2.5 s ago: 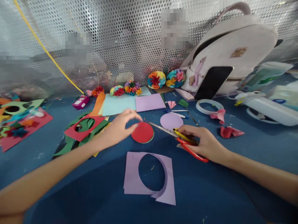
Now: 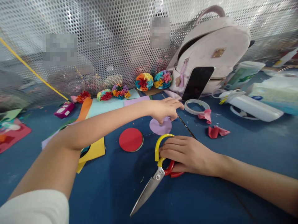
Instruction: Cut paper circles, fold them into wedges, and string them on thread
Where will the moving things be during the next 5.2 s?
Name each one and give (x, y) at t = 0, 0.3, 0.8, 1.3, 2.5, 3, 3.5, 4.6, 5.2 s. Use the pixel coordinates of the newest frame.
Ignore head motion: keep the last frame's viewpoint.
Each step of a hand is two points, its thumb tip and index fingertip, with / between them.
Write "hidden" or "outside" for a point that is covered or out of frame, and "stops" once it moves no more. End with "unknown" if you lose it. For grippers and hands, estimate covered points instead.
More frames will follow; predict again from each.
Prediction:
red and yellow handled scissors: (159, 175) (160, 157) (158, 127) (156, 128) (156, 128) (156, 128) (156, 128) (159, 116) (157, 135)
stack of lilac paper circles: (161, 126) (155, 117) (121, 149) (123, 160) (123, 177) (126, 174) (119, 165) (116, 162) (126, 174)
left hand: (159, 122)/(167, 123) (149, 114)/(151, 113) (120, 150)/(123, 143) (120, 163)/(128, 156) (125, 182)/(136, 156) (129, 181)/(140, 162) (120, 165)/(133, 163) (117, 164)/(130, 162) (127, 180)/(145, 177)
right hand: (168, 172)/(160, 158) (168, 156)/(161, 144) (167, 129)/(159, 123) (132, 157)/(138, 161) (135, 168)/(139, 171) (137, 170)/(141, 173) (155, 129)/(153, 127) (156, 126)/(160, 123) (140, 175)/(146, 157)

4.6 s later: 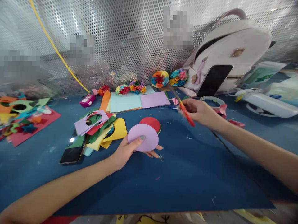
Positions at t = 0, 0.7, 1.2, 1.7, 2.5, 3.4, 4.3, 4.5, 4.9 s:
red and yellow handled scissors: (181, 103) (181, 116) (185, 114) (177, 126) (178, 130) (175, 134) (182, 126) (182, 124) (180, 128)
stack of lilac paper circles: (143, 138) (152, 147) (154, 150) (145, 140) (154, 144) (157, 140) (158, 146) (157, 144) (156, 152)
left hand: (147, 136)/(155, 139) (159, 145)/(169, 150) (160, 149)/(156, 166) (149, 138)/(156, 162) (159, 150)/(161, 148) (148, 141)/(149, 149) (160, 159)/(161, 143) (162, 175)/(158, 129) (163, 180)/(162, 132)
right hand: (177, 113)/(180, 111) (165, 147)/(169, 136) (164, 135)/(173, 131) (168, 138)/(174, 125) (164, 143)/(169, 134) (169, 139)/(174, 129) (168, 139)/(173, 133) (168, 141)/(171, 134) (167, 144)/(170, 139)

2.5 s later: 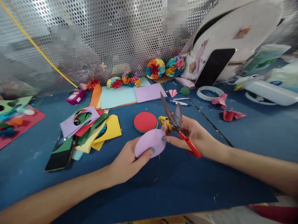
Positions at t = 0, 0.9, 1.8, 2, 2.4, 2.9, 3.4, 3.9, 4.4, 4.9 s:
red and yellow handled scissors: (176, 127) (173, 131) (180, 122) (180, 120) (178, 125) (178, 126) (179, 124) (178, 129) stops
stack of lilac paper circles: (150, 144) (153, 138) (155, 146) (153, 144) (152, 153) (152, 156) (152, 152) (150, 154) (151, 151) (143, 148)
left hand: (155, 150)/(158, 147) (143, 140)/(145, 150) (157, 161)/(158, 142) (160, 179)/(154, 126) (161, 185)/(158, 130) (162, 186)/(159, 133) (164, 186)/(158, 130) (166, 166)/(166, 136) (162, 152)/(166, 148) (150, 145)/(164, 158)
right hand: (161, 142)/(166, 132) (166, 137)/(172, 126) (165, 138)/(171, 131) (165, 140)/(169, 131) (164, 144)/(168, 137) (164, 145)/(168, 137) (164, 141)/(167, 135) (164, 144)/(168, 138) (164, 143)/(168, 137) (172, 136)/(183, 126)

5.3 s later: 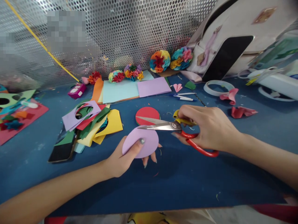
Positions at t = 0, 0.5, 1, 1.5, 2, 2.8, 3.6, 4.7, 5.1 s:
red and yellow handled scissors: (176, 126) (173, 132) (173, 134) (174, 135) (175, 135) (177, 134) (173, 134) (174, 136) (176, 131)
stack of lilac paper circles: (141, 142) (143, 145) (143, 147) (143, 148) (143, 149) (144, 150) (145, 153) (146, 155) (146, 155)
left hand: (146, 139)/(161, 148) (152, 144)/(165, 157) (150, 143)/(166, 159) (149, 144)/(166, 160) (148, 145)/(164, 159) (149, 147)/(165, 163) (152, 149)/(167, 167) (153, 151)/(169, 168) (155, 152)/(167, 175)
right hand: (174, 128)/(184, 123) (171, 135)/(183, 130) (173, 138)/(182, 133) (172, 140)/(183, 135) (175, 138)/(187, 135) (178, 135)/(191, 133) (169, 149)/(179, 130) (174, 155)/(185, 134) (174, 147)/(189, 131)

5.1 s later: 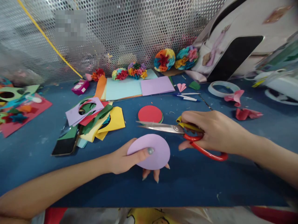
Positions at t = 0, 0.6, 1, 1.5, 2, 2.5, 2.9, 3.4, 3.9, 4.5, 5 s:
red and yellow handled scissors: (179, 129) (175, 132) (175, 133) (176, 133) (178, 133) (179, 133) (180, 132) (180, 128) (175, 132) (177, 132) (183, 119)
left hand: (158, 149)/(169, 172) (160, 147)/(171, 169) (160, 148)/(171, 170) (159, 148)/(170, 170) (158, 149)/(169, 167) (159, 148)/(170, 172) (160, 148)/(168, 172) (160, 147)/(166, 172) (159, 149)/(167, 170) (160, 148)/(166, 171) (156, 142)/(164, 168)
right hand: (177, 145)/(192, 130) (174, 151)/(181, 129) (174, 150)/(181, 129) (175, 152)/(182, 128) (178, 151)/(187, 130) (180, 150)/(189, 131) (180, 148)/(192, 131) (178, 150)/(183, 126) (175, 152)/(181, 129) (178, 149)/(188, 129) (178, 136)/(190, 129)

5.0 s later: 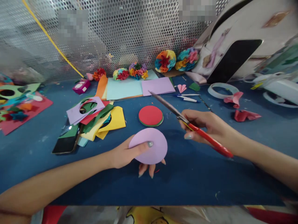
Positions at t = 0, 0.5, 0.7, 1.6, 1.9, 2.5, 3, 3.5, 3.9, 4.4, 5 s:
red and yellow handled scissors: (183, 119) (188, 115) (193, 111) (192, 120) (188, 125) (179, 124) stops
stack of lilac paper circles: (148, 146) (155, 143) (157, 144) (161, 150) (151, 140) (147, 136) (148, 138) (148, 139) stops
left hand: (156, 142)/(164, 167) (163, 138)/(170, 159) (165, 143)/(172, 159) (168, 154)/(163, 167) (159, 138)/(163, 150) (152, 132)/(158, 143) (154, 135)/(158, 143) (154, 135)/(157, 143) (155, 136)/(156, 143) (157, 140)/(157, 146) (156, 138)/(155, 148)
right hand: (178, 136)/(190, 130) (167, 143)/(179, 136) (169, 138)/(182, 131) (176, 148)/(184, 138) (177, 138)/(194, 128) (178, 129)/(186, 124) (178, 130)/(187, 125) (179, 131)/(190, 126) (181, 129)/(193, 127) (180, 129)/(193, 126) (177, 140)/(187, 125)

